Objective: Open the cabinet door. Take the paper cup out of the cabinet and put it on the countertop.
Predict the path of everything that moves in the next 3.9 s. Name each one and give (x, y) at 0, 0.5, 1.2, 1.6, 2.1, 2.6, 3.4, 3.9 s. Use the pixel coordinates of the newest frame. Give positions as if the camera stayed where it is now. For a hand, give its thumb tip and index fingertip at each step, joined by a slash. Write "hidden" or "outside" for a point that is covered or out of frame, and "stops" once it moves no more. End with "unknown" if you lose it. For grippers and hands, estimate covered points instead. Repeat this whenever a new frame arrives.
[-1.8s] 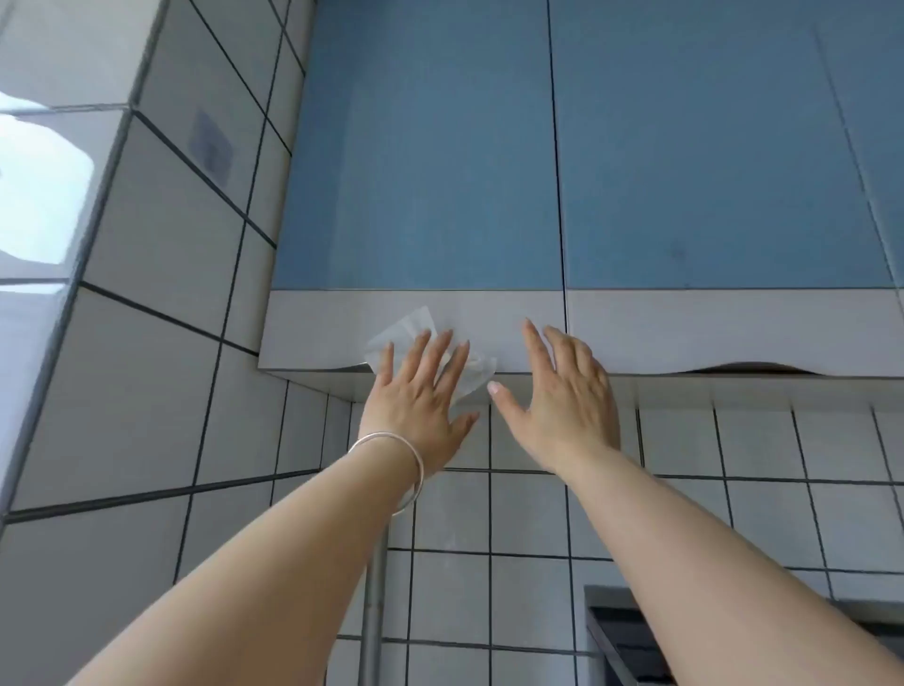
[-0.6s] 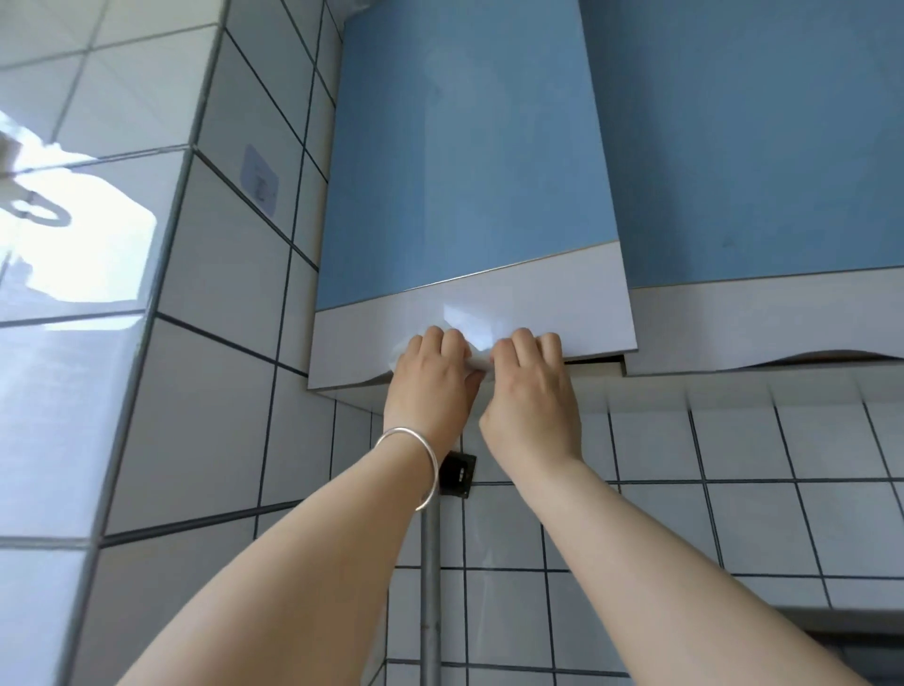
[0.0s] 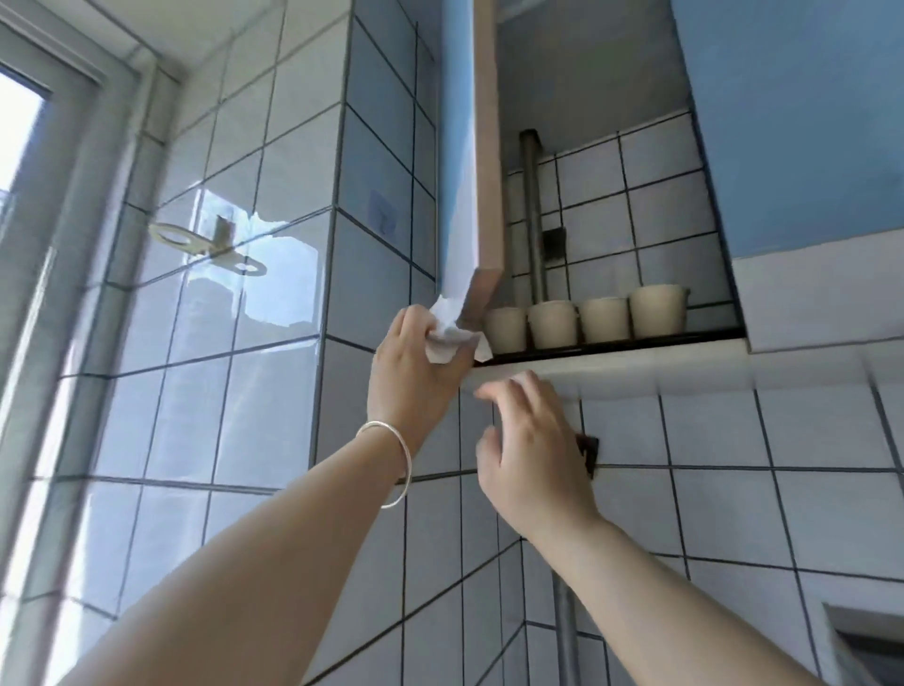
blue cabinet door: (470, 156) (332, 165) (318, 200) stops
white tissue: (455, 334) (343, 340) (342, 349) (341, 374) stops
brown paper cup: (506, 331) (506, 331) (506, 331) (506, 331) (505, 330) (510, 325) (503, 303) (501, 450)
brown paper cup: (552, 325) (552, 325) (552, 325) (552, 325) (547, 326) (547, 324) (556, 287) (578, 446)
left hand: (468, 336)/(430, 346) (362, 336)/(351, 350) (357, 356)/(325, 342) (506, 382)/(494, 372) (511, 330)/(485, 313) (525, 323)/(470, 308) (526, 291)/(473, 273) (540, 453)/(496, 421)
right hand: (497, 423)/(475, 389) (357, 403)/(362, 331) (367, 405)/(362, 344) (538, 393)/(526, 379) (563, 327)/(568, 312) (548, 336)/(569, 308) (527, 288)/(574, 270) (546, 443)/(578, 425)

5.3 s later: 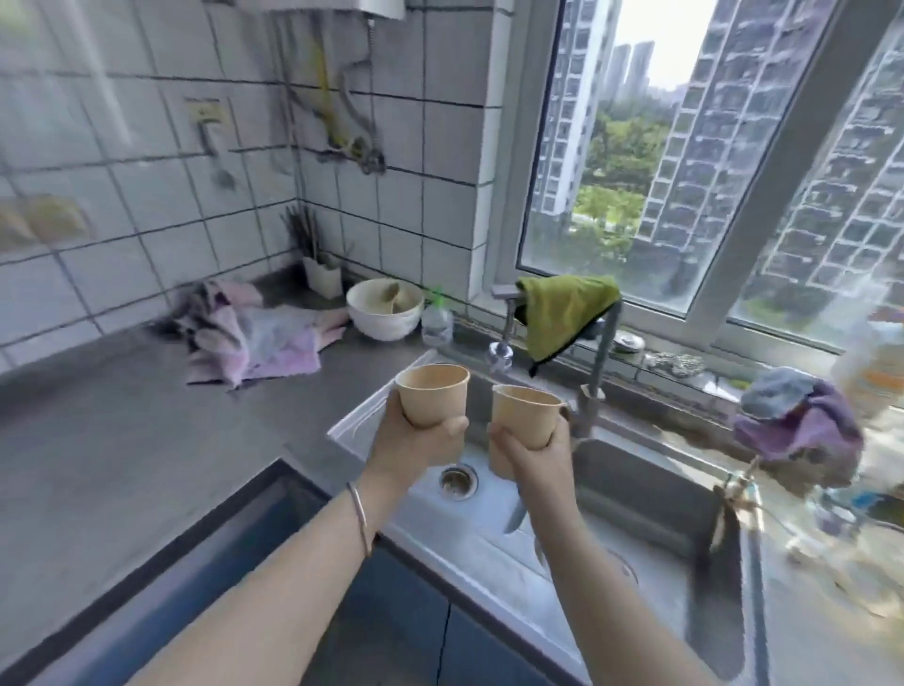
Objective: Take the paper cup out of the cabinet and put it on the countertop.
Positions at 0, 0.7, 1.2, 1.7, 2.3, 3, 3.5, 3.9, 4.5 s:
brown paper cup: (432, 407) outside outside outside outside outside outside hidden hidden
brown paper cup: (523, 427) (33, 421) outside outside outside outside outside hidden hidden
left hand: (467, 422)/(437, 389) outside outside outside outside outside (98, 438)/(96, 428) (328, 510)/(339, 491) outside
right hand: (487, 425)/(524, 407) outside/(38, 413) outside outside outside outside/(2, 431) (117, 436)/(151, 424) (338, 520)/(373, 521) outside

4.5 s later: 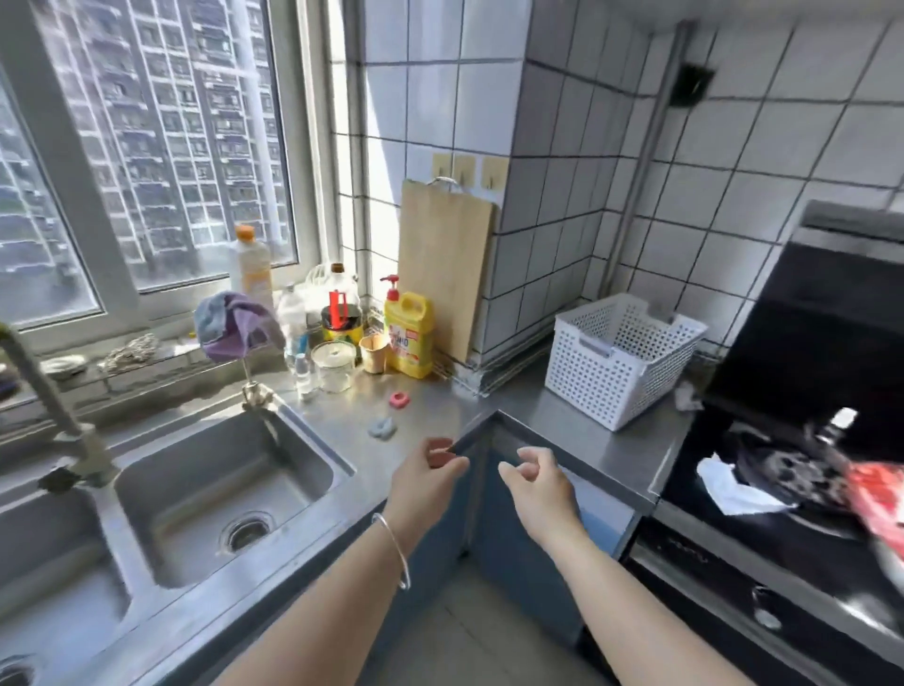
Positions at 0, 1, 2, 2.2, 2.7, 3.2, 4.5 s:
left hand: (465, 458)/(455, 441) (690, 101)/(690, 89) outside outside outside outside outside
right hand: (504, 459)/(516, 448) (724, 90)/(747, 80) outside outside outside outside outside

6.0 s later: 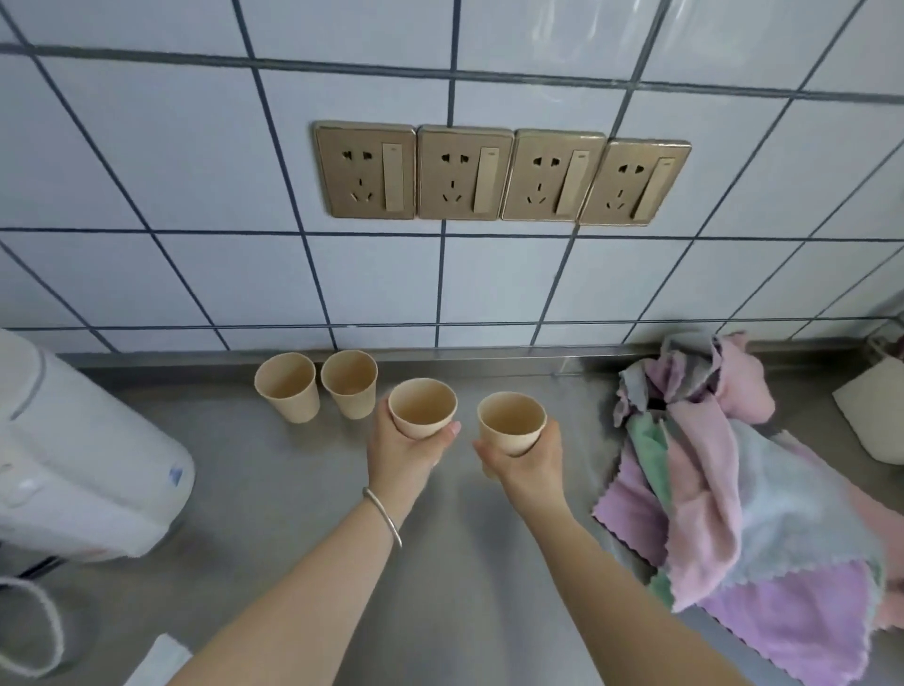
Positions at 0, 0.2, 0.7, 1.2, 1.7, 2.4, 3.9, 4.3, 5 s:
brown paper cup: (422, 416) (427, 398) (427, 379) stops
brown paper cup: (510, 430) (504, 403) (485, 378) (483, 379) stops
left hand: (463, 428)/(417, 392) (466, 413)/(415, 378) (455, 393)/(415, 362) (446, 412)/(394, 380) (449, 470)/(414, 440) outside unknown
right hand: (467, 442)/(513, 418) (467, 423)/(507, 390) (459, 394)/(490, 365) (468, 416)/(501, 379) (499, 482)/(524, 461) outside unknown

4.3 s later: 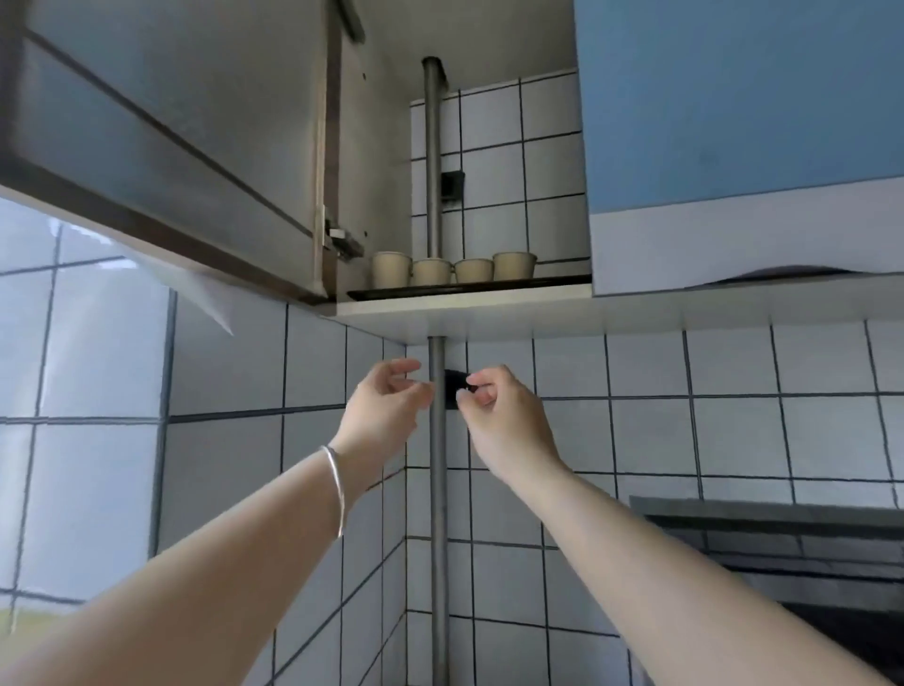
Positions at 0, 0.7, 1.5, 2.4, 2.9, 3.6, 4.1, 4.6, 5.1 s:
brown paper cup: (391, 270) (391, 270) (396, 270) (394, 235) (296, 374) hidden hidden hidden hidden
brown paper cup: (431, 273) (431, 273) (426, 275) (448, 238) (398, 376) hidden hidden hidden hidden
left hand: (430, 386)/(422, 363) (403, 258)/(392, 237) (405, 261)/(393, 255) (412, 197)/(382, 194) (357, 303)/(304, 304) unknown
right hand: (460, 385)/(465, 375) (433, 260)/(445, 239) (430, 260)/(444, 263) (441, 201)/(467, 206) (374, 315)/(419, 324) unknown

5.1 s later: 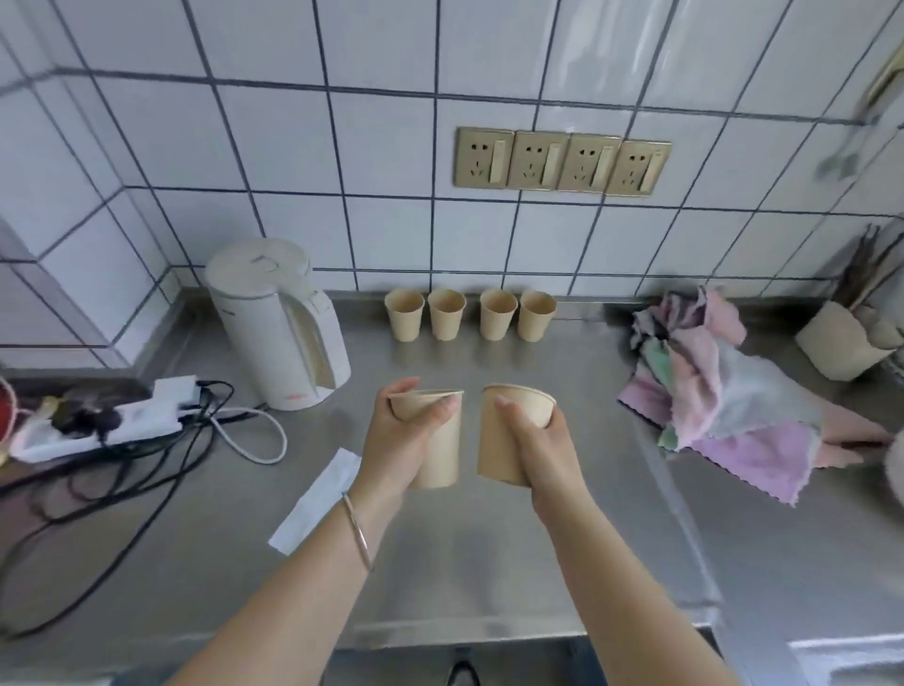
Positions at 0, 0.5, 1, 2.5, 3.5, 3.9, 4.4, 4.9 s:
brown paper cup: (427, 437) (412, 355) (398, 331) (405, 337) hidden hidden hidden hidden
brown paper cup: (513, 433) (475, 348) (452, 331) (447, 338) hidden hidden hidden hidden
left hand: (457, 396)/(421, 378) (439, 347)/(398, 337) (423, 345)/(393, 331) (436, 389)/(406, 374) outside unknown
right hand: (500, 393)/(520, 395) (457, 339)/(468, 339) (435, 355)/(461, 326) (477, 397)/(501, 387) outside unknown

